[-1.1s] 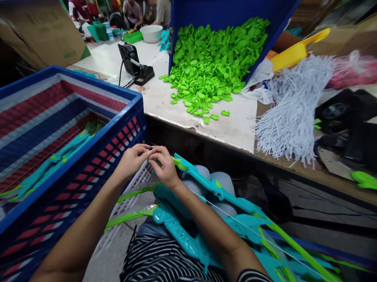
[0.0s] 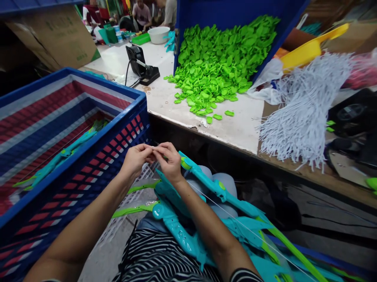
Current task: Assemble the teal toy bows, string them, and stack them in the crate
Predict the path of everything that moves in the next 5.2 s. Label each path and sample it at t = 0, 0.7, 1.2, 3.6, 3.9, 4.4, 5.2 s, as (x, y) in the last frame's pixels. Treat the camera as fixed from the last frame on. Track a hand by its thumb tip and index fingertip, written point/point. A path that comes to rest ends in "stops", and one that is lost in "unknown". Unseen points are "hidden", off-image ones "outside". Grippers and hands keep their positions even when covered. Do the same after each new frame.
teal toy bow: (206, 213) (206, 213) (206, 213) (206, 213) (208, 179) (213, 183) (210, 182)
green plastic cap: (209, 120) (209, 120) (209, 120) (211, 119) (225, 126) (236, 135) (208, 183)
white bowstring: (227, 213) (228, 214) (251, 200) hidden hidden hidden hidden
left hand: (157, 147)/(154, 151) (160, 154)/(161, 156) (173, 146)/(175, 142) unknown
right hand: (156, 149)/(152, 146) (161, 149)/(158, 152) (210, 183)/(209, 172) (209, 123)/(210, 121) (227, 123)/(223, 125) (231, 138)/(230, 134) (205, 185)/(208, 179)

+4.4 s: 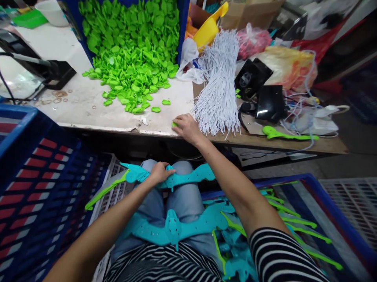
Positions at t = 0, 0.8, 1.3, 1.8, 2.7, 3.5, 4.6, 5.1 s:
teal toy bow: (172, 227) (172, 227) (172, 227) (172, 227) (172, 227) (172, 227) (168, 216) (167, 220)
green plastic cap: (174, 125) (167, 178) (168, 176) hidden hidden hidden hidden hidden
green plastic cap: (156, 110) (156, 110) (156, 110) (170, 120) (171, 176) (171, 180) (168, 182) (168, 182)
green plastic cap: (166, 103) (166, 103) (166, 103) (166, 103) (166, 103) (166, 103) (175, 122) (168, 220)
left hand: (175, 170)/(172, 168) (173, 176)/(170, 175) (171, 179)/(170, 169) (169, 181)/(165, 178) (175, 162)/(167, 174) (174, 180)/(170, 176) (166, 219)/(167, 200) (173, 208)/(165, 211)
right hand: (171, 128)/(170, 124) (166, 181)/(167, 174) (162, 130)/(160, 129) (169, 114)/(168, 118) (172, 182)/(166, 177) (171, 177)/(169, 164) (172, 126)/(170, 122) (167, 231)/(164, 223)

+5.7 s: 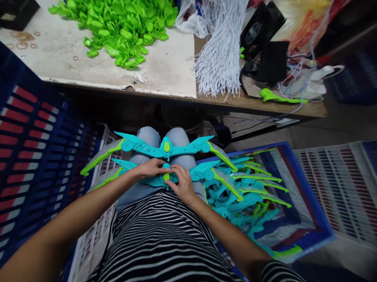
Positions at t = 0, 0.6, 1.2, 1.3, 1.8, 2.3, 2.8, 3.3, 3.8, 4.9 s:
teal toy bow: (167, 176) (168, 174) (172, 173) (175, 175) (175, 176) (172, 171) (171, 171) (172, 175) (170, 173) (162, 173)
green plastic cap: (167, 177) (169, 176) (173, 168) (176, 170) hidden hidden hidden hidden hidden hidden
green plastic cap: hidden hidden hidden hidden (152, 90) (153, 87) (167, 82) (172, 176) (170, 174) (162, 172)
green plastic cap: hidden hidden hidden hidden (176, 66) (182, 71) stops
left hand: (173, 170)/(165, 172) (169, 181)/(170, 167) (177, 188)/(174, 163) (181, 190)/(176, 167) (180, 185)/(172, 176) (180, 173)/(168, 176) (178, 161)/(169, 170) (175, 166)/(169, 171) (175, 175)/(169, 171) (156, 179)/(171, 172)
right hand: (166, 178)/(167, 170) (165, 117)/(160, 117) (135, 61)/(136, 58) (139, 59)/(140, 56) (179, 58)/(174, 59) (153, 88)/(149, 86) (162, 80)/(165, 77) (173, 179)/(169, 175) (170, 181)/(170, 175) (229, 94)/(232, 88)

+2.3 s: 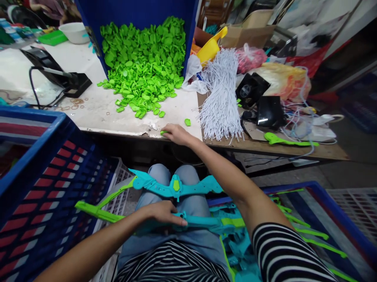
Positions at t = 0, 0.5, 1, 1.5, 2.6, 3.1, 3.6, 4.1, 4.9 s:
teal toy bow: (180, 220) (178, 219) (179, 224) (177, 220) (168, 218) (170, 222) (167, 223) stops
green plastic cap: (163, 132) (175, 128) (179, 226) (177, 221) (169, 217) (172, 221) (171, 227) stops
white bowstring: hidden hidden hidden hidden hidden (246, 136) (250, 177) (242, 180) (223, 264)
white bowstring: hidden hidden hidden hidden hidden (250, 138) (258, 182) (253, 186) (250, 196)
left hand: (188, 224)/(175, 226) (185, 208)/(176, 216) (183, 214)/(176, 218) (182, 225)/(176, 218) (162, 226)/(179, 219) (167, 227)/(173, 214) (243, 278)/(244, 280) (251, 269)/(248, 267) (219, 274)/(204, 281)
right hand: (163, 135)/(159, 133) (171, 129)/(173, 126) (181, 231)/(176, 225) (177, 231)/(177, 224) (231, 140)/(233, 134) (251, 162)/(253, 161) (289, 280)/(283, 277) (285, 281)/(273, 276) (274, 272)/(271, 275)

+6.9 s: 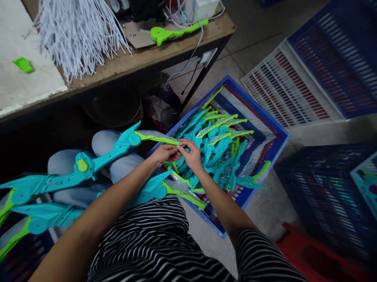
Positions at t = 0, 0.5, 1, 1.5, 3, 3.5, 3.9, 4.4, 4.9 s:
teal toy bow: (83, 168) (85, 166) (84, 165) (90, 161) (38, 196) (27, 205) (27, 206) (23, 208) (50, 196)
white bowstring: (177, 150) (102, 164) (25, 225) outside outside hidden hidden hidden hidden
left hand: (182, 149)/(180, 152) (7, 180)/(8, 186) outside/(13, 226) outside outside outside outside outside outside
right hand: (178, 145)/(178, 147) (176, 147)/(181, 133) (102, 159)/(97, 151) (52, 182)/(47, 177) outside outside outside outside outside

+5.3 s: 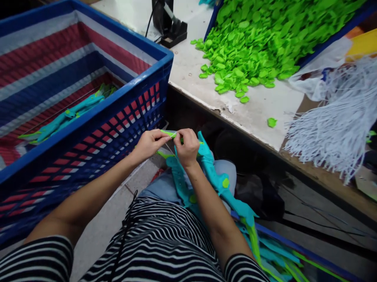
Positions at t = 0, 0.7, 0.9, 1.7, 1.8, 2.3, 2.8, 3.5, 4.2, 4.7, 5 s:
teal toy bow: (192, 200) (195, 203) (195, 204) (193, 201) (196, 206) (205, 217) (207, 221) (205, 223) (198, 216) (201, 213) (195, 211)
white bowstring: hidden hidden hidden (169, 209) (172, 230) (180, 221) (174, 212) (177, 212) (187, 212) (197, 224) (188, 221)
white bowstring: (212, 192) (160, 150) stops
left hand: (170, 138)/(172, 138) (142, 200)/(145, 200) (135, 206)/(137, 209) (142, 184)/(134, 193) (148, 178)/(144, 189) (151, 159)/(150, 162) (144, 147)/(146, 150) (148, 146)/(147, 140) (148, 146)/(147, 144) (152, 134)/(151, 138) (144, 134)/(143, 137)
right hand: (178, 133)/(173, 134) (154, 152)/(151, 144) (155, 152)/(152, 145) (152, 154)/(149, 146) (151, 156)/(148, 148) (159, 161)/(156, 152) (160, 161)/(156, 152) (158, 163)/(155, 154) (154, 137)/(154, 140) (148, 150)/(143, 153) (148, 144)/(145, 147)

